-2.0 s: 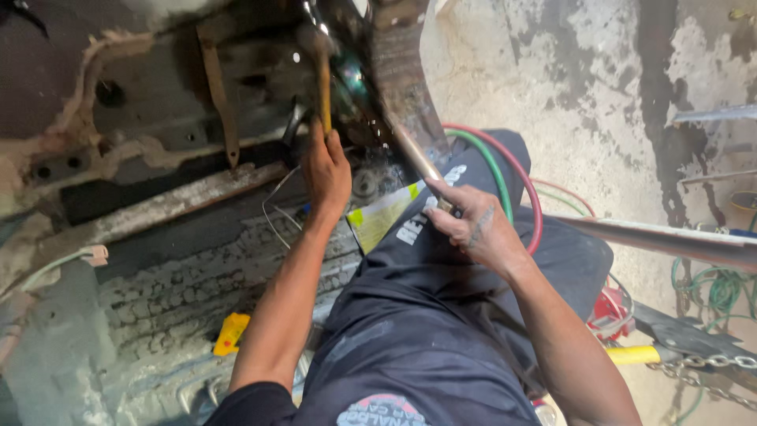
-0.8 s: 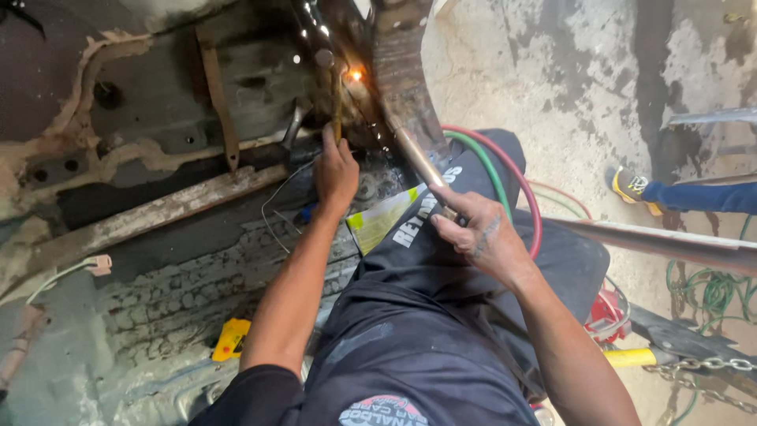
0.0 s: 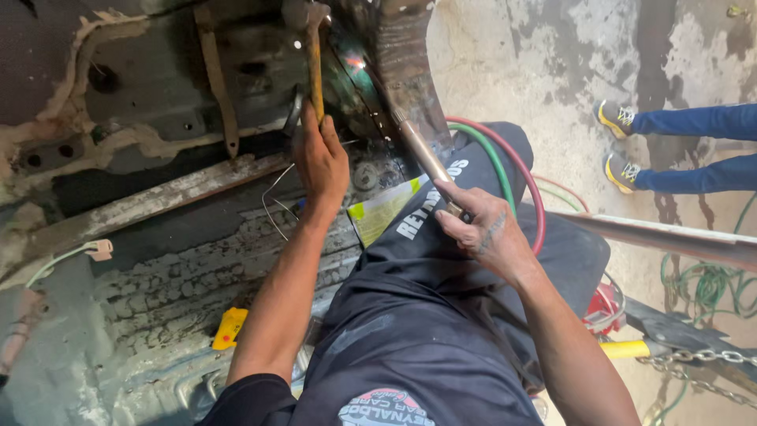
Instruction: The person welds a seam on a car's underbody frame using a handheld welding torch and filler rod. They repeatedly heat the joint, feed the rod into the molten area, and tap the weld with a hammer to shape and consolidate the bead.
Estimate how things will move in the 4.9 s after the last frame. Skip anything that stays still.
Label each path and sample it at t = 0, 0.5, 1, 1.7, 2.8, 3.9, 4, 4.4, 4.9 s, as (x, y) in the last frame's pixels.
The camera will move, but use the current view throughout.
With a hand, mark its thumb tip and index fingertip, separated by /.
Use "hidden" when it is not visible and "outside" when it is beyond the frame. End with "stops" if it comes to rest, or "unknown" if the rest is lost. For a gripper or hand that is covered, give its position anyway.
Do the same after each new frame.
brass welding torch with hoses: (422, 151) (421, 149) (419, 149) (411, 137) (403, 135) (424, 156) (435, 167) (535, 205) (513, 197)
yellow-handled hammer: (316, 65) (323, 72) (338, 86) (314, 55) (316, 75) (327, 89) (317, 107) (317, 139) (296, 81)
left hand: (331, 120)/(314, 100) (339, 125)/(320, 102) (342, 125)/(328, 107) (323, 94)/(304, 74) (318, 117)/(301, 94) (326, 130)/(320, 119) (319, 149)/(309, 148) (322, 182)/(307, 165) (291, 117)/(302, 118)
right hand: (440, 216)/(438, 184) (439, 216)/(435, 185) (437, 214)/(435, 184) (424, 201)/(422, 168) (418, 205)/(418, 170) (446, 224)/(440, 189) (469, 241)/(460, 206) (563, 295)/(563, 255) (519, 273)/(524, 235)

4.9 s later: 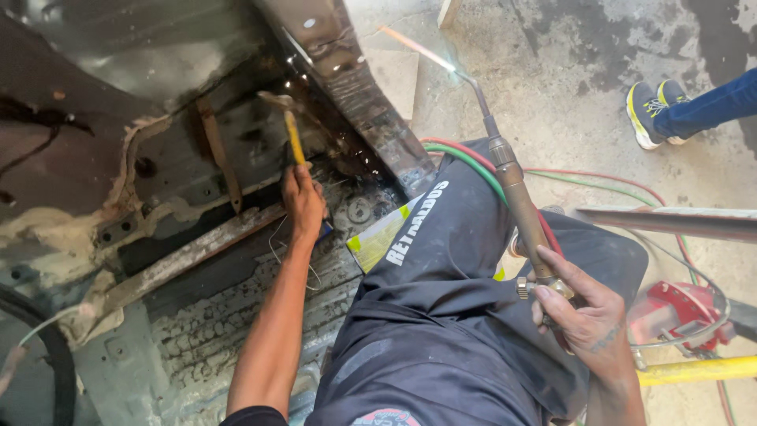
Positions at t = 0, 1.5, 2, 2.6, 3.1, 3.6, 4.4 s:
brass welding torch with hoses: (520, 207) (526, 202) (548, 221) (440, 211) (433, 199) (371, 144) (366, 138)
yellow-handled hammer: (292, 134) (334, 147) (347, 201) (284, 303) (281, 288) stops
thin bent filler wire: (271, 240) (271, 240) (271, 240) (271, 240) (271, 240) (276, 225) (192, 191)
left hand: (298, 163)/(311, 162) (333, 169)/(336, 181) (350, 231)/(346, 235) (281, 319)/(272, 317) (306, 232)/(298, 229) (307, 243)/(302, 236) (264, 243)/(266, 241)
right hand: (537, 289)/(540, 247) (545, 288)/(548, 248) (585, 319)/(581, 269) (494, 302)/(479, 257) (463, 279)/(457, 236) (384, 192)/(381, 162) (380, 182)/(380, 155)

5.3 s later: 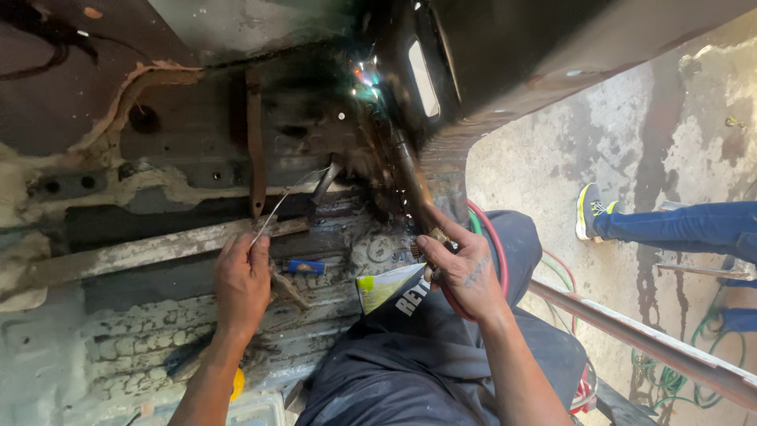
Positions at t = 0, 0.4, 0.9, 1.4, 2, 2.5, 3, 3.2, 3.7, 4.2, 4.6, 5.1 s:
brass welding torch with hoses: (416, 189) (417, 184) (412, 182) (418, 189) (415, 185) (423, 188) (418, 190) (421, 196) (444, 207) (455, 207) (431, 201) (342, 195)
thin bent filler wire: (260, 231) (268, 255) (274, 272) (242, 275) (220, 277) (214, 265) stops
left hand: (267, 237)/(263, 244) (246, 247)/(263, 252) (258, 266)/(255, 254) (227, 274)/(231, 255) (265, 273)/(249, 271) (241, 329)/(232, 314) outside outside (276, 304)/(276, 285) (285, 401)/(294, 371) (261, 396)/(260, 365) (269, 318)/(288, 294)
right hand: (422, 242)/(422, 207) (425, 246)/(428, 209) (421, 255)/(422, 215) (425, 264)/(427, 223) (423, 265)/(426, 224) (427, 265)/(427, 222) (420, 263)/(424, 219) (424, 267)/(427, 223) (453, 277)/(456, 234) (466, 269)/(466, 227) (438, 277)/(435, 230) (324, 280)/(333, 229)

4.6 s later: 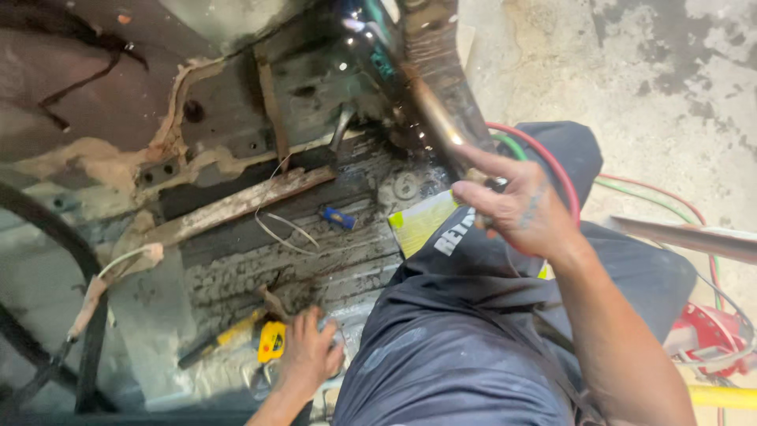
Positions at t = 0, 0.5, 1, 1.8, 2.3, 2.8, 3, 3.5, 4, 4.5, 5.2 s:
brass welding torch with hoses: (435, 116) (347, 129) (356, 117) (386, 169) (405, 149) (403, 131) (405, 128) (421, 138) (417, 141) (420, 126) (424, 122)
thin bent filler wire: (258, 213) (258, 213) (258, 213) (258, 213) (283, 196) (284, 127) (298, 162) (239, 157) (270, 88) (274, 70) (269, 52)
short rusty flat metal bar: (273, 109) (273, 109) (273, 109) (273, 109) (273, 109) (273, 109) (257, 89) (185, 102) stops
left hand: (338, 347)/(334, 321) (332, 276)/(343, 252) (314, 264)/(326, 236) (343, 245)/(359, 217) (281, 212)/(279, 208) (297, 158)/(293, 150) (302, 168)/(292, 146) (253, 158)/(263, 154) (306, 136)/(308, 128) (310, 112)/(314, 117) (304, 95)/(310, 101)
right hand: (454, 191)/(450, 150) (340, 207)/(346, 163) (321, 191)/(339, 137) (398, 261)/(396, 218) (399, 214)/(405, 185) (402, 199)/(410, 171) (408, 210)/(417, 180) (422, 220)/(430, 188) (417, 212)/(428, 185) (419, 187)/(428, 167) (429, 189)/(436, 168)

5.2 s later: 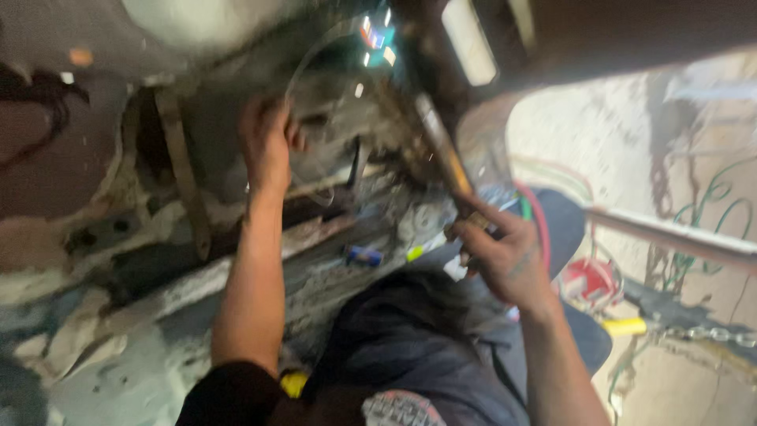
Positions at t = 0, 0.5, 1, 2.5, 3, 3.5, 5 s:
brass welding torch with hoses: (444, 154) (437, 172) (439, 172) hidden hidden (417, 253) (448, 235)
thin bent filler wire: (291, 89) (280, 49) (288, 59) hidden hidden hidden (266, 70)
dirty beige rag: (77, 337) hidden hidden hidden hidden hidden (178, 239)
left hand: (283, 104)/(288, 109) (260, 81)/(268, 80) (272, 87)/(280, 87) (297, 104)/(294, 110) (353, 166)/(354, 175) (404, 229)/(415, 246) outside/(11, 220)
right hand: (458, 228)/(453, 200) (445, 250)/(445, 219) (449, 259)/(451, 224) (355, 398)/(359, 386) (283, 398)/(282, 382) (512, 356)/(537, 316) (474, 321)/(469, 273)

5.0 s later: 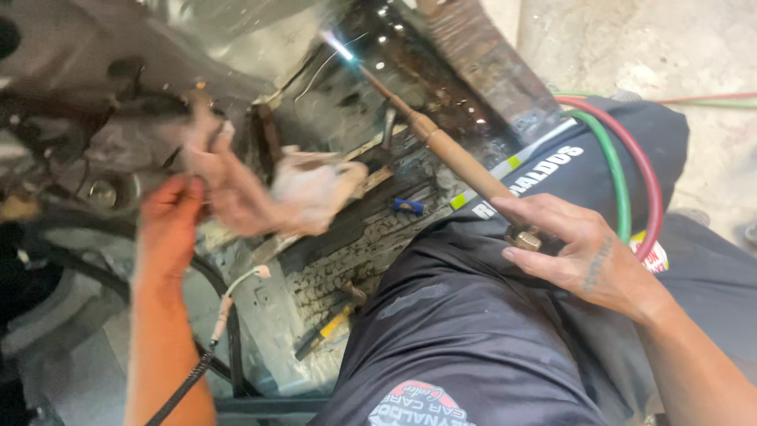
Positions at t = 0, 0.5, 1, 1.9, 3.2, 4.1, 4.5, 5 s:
brass welding torch with hoses: (464, 163) (457, 152) (459, 141) (464, 135) (512, 140) (461, 95) stops
thin bent filler wire: (313, 78) (313, 78) (313, 78) (313, 78) (309, 94) (359, 69) (362, 73) (366, 75)
dirty beige rag: (278, 195) (335, 153) (294, 128) (330, 172) stops
left hand: (190, 182)/(202, 182) (304, 191)/(292, 171) (256, 134)/(249, 136) (318, 211)/(316, 200) (303, 87)/(306, 83) (358, 85)/(358, 88) (361, 87)/(359, 91) (365, 88)/(365, 93)
right hand: (511, 257)/(497, 203) (497, 253)/(489, 195) (492, 239)/(486, 186) (505, 239)/(499, 183) (546, 259)/(550, 191) (460, 172)/(476, 136) (458, 154)/(471, 123) (462, 163)/(473, 132)

